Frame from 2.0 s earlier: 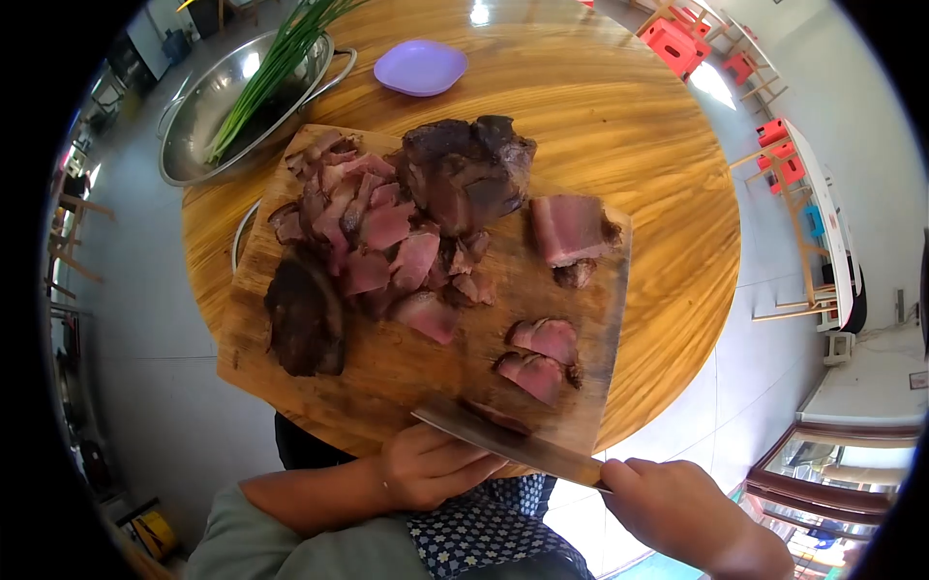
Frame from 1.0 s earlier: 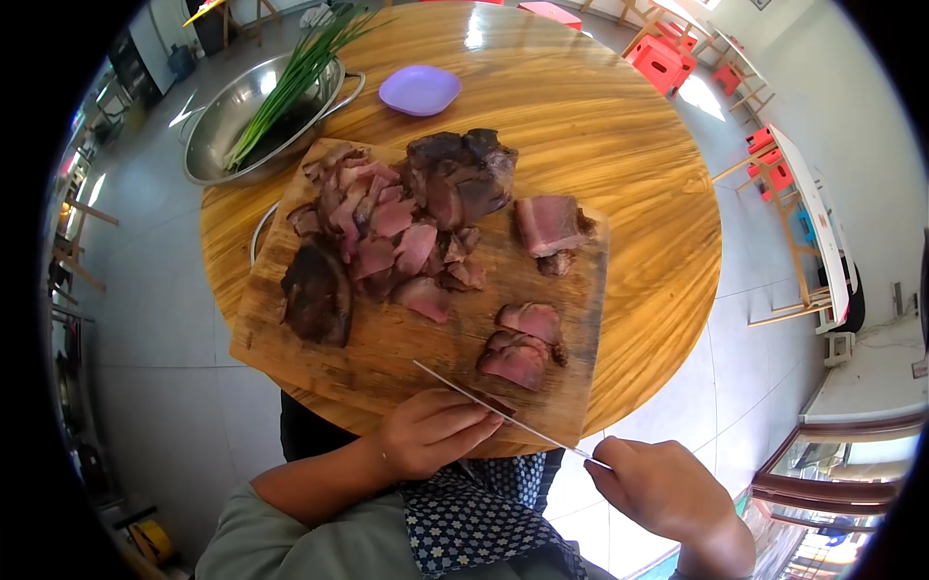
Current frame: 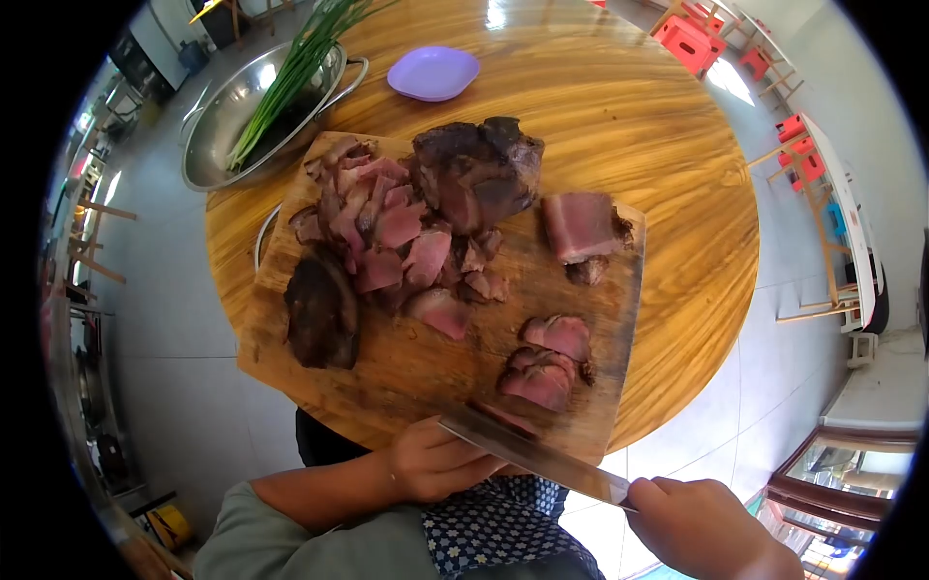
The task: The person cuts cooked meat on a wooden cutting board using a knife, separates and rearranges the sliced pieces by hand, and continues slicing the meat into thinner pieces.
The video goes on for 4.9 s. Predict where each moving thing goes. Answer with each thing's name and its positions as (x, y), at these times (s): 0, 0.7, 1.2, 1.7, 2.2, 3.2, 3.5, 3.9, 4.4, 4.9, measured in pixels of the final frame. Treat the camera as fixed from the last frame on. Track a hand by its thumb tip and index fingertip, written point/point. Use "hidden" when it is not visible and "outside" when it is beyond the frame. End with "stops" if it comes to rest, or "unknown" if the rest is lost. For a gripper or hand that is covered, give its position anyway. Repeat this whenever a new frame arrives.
steel cleaver: (540, 458) (528, 445) (512, 380) (637, 387) (623, 386) (624, 386) (626, 383) (623, 383) (573, 435) (549, 443)
small chunk of cooked meat: (501, 423) (504, 421) (509, 435) (513, 440) (511, 439) (510, 441) (510, 441) (510, 441) (509, 434) (506, 429)
left hand: (498, 462)/(507, 451) (493, 459)/(511, 445) (500, 459)/(511, 454) (505, 458)/(519, 457) (489, 453)/(498, 446) (502, 403)/(516, 384) (508, 401)/(521, 379) (509, 428)/(524, 404) (483, 445)/(500, 444) (479, 443)/(497, 445)
right hand: (646, 513)/(629, 481) (619, 503)/(620, 482) (586, 450)/(598, 440) (631, 464)/(622, 462) (620, 464)/(623, 459) (620, 464)/(622, 460) (620, 462)/(621, 455) (616, 463)/(621, 456) (634, 501)/(652, 501) (627, 501)/(651, 489)

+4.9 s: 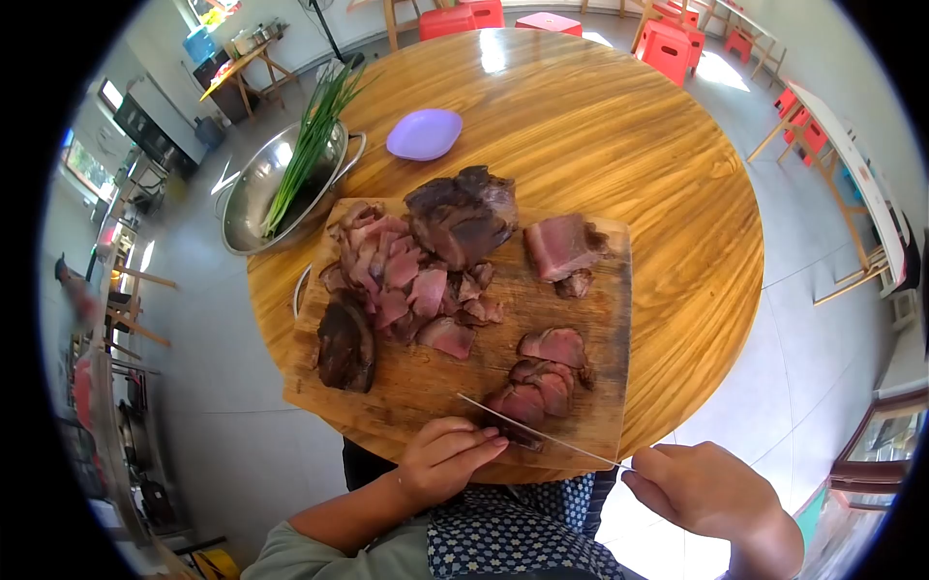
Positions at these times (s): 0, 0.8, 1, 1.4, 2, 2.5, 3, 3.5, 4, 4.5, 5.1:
steel cleaver: (544, 438) (553, 422) (537, 444) (526, 453) (528, 453) (530, 452) (555, 455) (534, 436) (507, 437) (509, 443) (505, 432)
left hand: (490, 447)/(501, 445) (503, 453)/(516, 449) stops
right hand: (626, 491)/(651, 478) (631, 502)/(650, 499) (620, 510)/(641, 505) (612, 514)/(635, 507) (616, 516)/(634, 510) (617, 514)/(635, 508) (636, 511)/(653, 503) (613, 497)/(635, 487) (583, 493)/(604, 485) (604, 505)/(596, 476) (577, 491)/(596, 483)

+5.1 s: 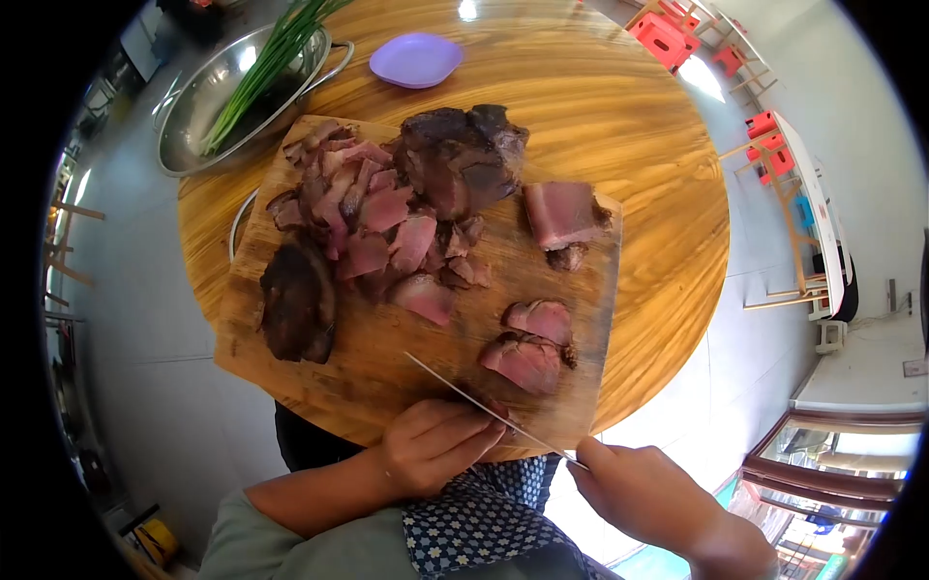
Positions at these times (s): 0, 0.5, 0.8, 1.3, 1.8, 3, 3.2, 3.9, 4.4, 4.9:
steel cleaver: (491, 413) (499, 425) (451, 403) (566, 318) (606, 359) (529, 426) (527, 422) (530, 425) (530, 431) (507, 418)
small chunk of cooked meat: (493, 413) (487, 406) (491, 409) (500, 424) (501, 432) (494, 418) (492, 418) (494, 412) (493, 419) (487, 417)
left hand: (482, 441)/(495, 425) (487, 439)/(503, 426) (486, 445)/(501, 429) (486, 440)/(500, 437) (476, 437)/(491, 435) (466, 429)/(480, 419) (469, 432)/(485, 428) (476, 435)/(492, 421) stops
right hand: (573, 478)/(590, 469) (578, 485)/(590, 474) (538, 459)/(552, 448) (626, 419)/(627, 413) (611, 440)/(608, 440) (605, 498)/(620, 493) (605, 497)/(618, 486) (603, 493)/(619, 485) (617, 491)/(634, 482) (581, 483)/(598, 478)

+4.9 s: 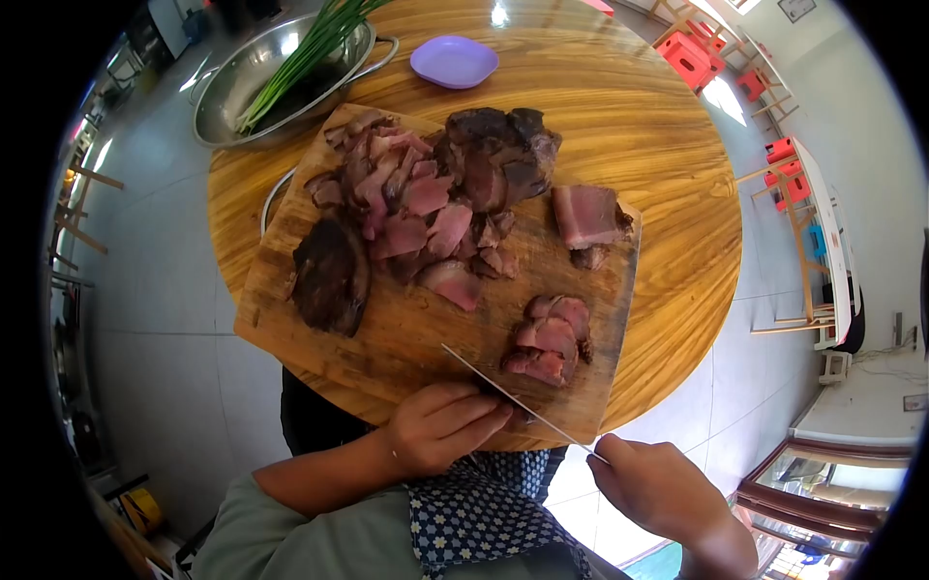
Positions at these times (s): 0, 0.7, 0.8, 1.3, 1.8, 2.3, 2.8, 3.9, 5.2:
steel cleaver: (523, 406) (543, 419) (538, 419) (520, 431) (529, 431) (519, 416) (515, 414) (606, 348) (647, 361)
small chunk of cooked meat: (504, 403) (509, 407) (507, 406) (504, 402) (507, 399) (507, 398) (499, 396) (505, 415) (552, 377)
left hand: (489, 424)/(504, 409) (491, 423)/(503, 411) (488, 422)/(500, 410) (488, 424)/(498, 416) (488, 421)/(498, 407) (491, 422)/(506, 407) (486, 427)/(501, 410) (484, 411)/(489, 406) (540, 376)/(541, 356)
right hand: (589, 473)/(605, 470) (611, 477)/(626, 473) (605, 479)/(620, 475) (606, 490)/(610, 482) (613, 491)/(601, 461) (597, 480)/(606, 466) (584, 468)/(596, 457) (603, 429)/(602, 421) (619, 433)/(612, 422)

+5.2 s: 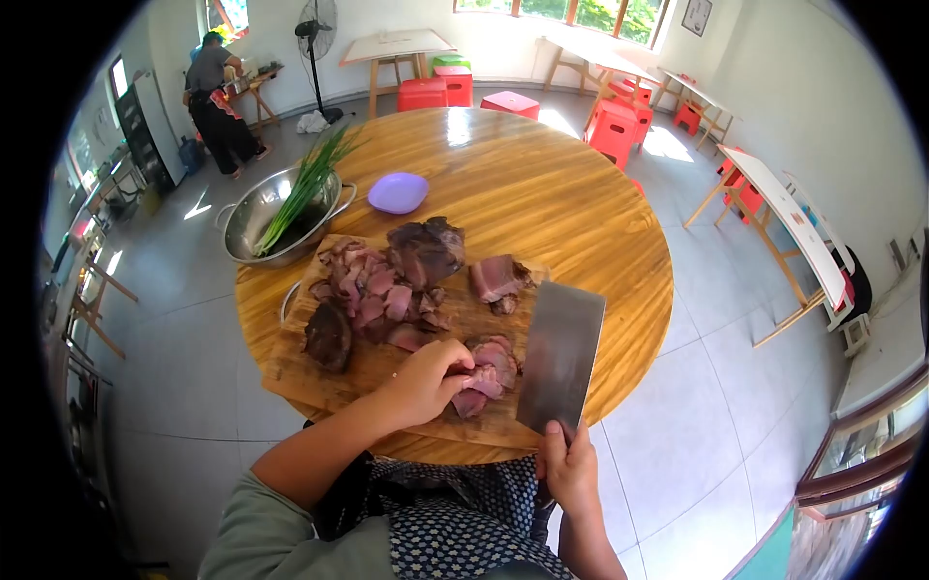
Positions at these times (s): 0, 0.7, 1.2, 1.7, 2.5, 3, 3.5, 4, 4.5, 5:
steel cleaver: (559, 362) (559, 362) (557, 363) (553, 361) (560, 364) (563, 365) (562, 365) (539, 358) (454, 420) (462, 410)
small chunk of cooked meat: (479, 384) (458, 382) (447, 394) (461, 403) hidden hidden hidden hidden hidden hidden
pink meat slice: hidden hidden hidden hidden hidden hidden (472, 368) (406, 395) (404, 389) (399, 392)
left hand: (470, 384)/(466, 369) (426, 381)/(424, 368) (420, 387)/(427, 367) (455, 411)/(447, 385) (480, 383)/(483, 330) (481, 389)/(488, 354) (478, 371)/(477, 353) (410, 394)/(410, 378) (400, 410)/(403, 389) (385, 423)/(399, 402)
right hand: (552, 425)/(549, 420) (553, 421)/(551, 420) (551, 422)/(549, 425) (548, 426)/(550, 423) (551, 426)/(547, 425) (549, 428)/(546, 424) (544, 429)/(546, 428) (541, 424)/(548, 426) (499, 472)/(513, 469) (512, 463)/(524, 457)

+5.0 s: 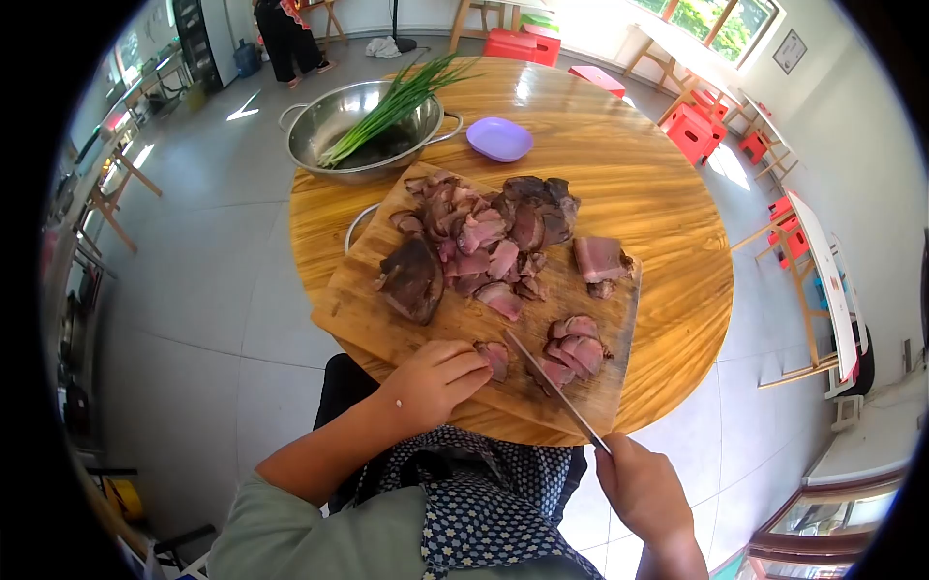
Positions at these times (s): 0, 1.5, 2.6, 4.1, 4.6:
steel cleaver: (557, 393) (632, 362) (638, 370) (623, 368) (634, 372)
pink meat slice: (491, 360) (524, 333) (550, 317) (525, 281) hidden
left hand: (464, 390)/(489, 371) (512, 344)/(530, 327) (536, 316)/(538, 294) (508, 294)/(517, 258) (557, 382)/(558, 357)
right hand: (600, 456)/(610, 452) (634, 422)/(627, 427) (637, 431)/(634, 423) (623, 435)/(629, 440) (627, 436)/(631, 437)

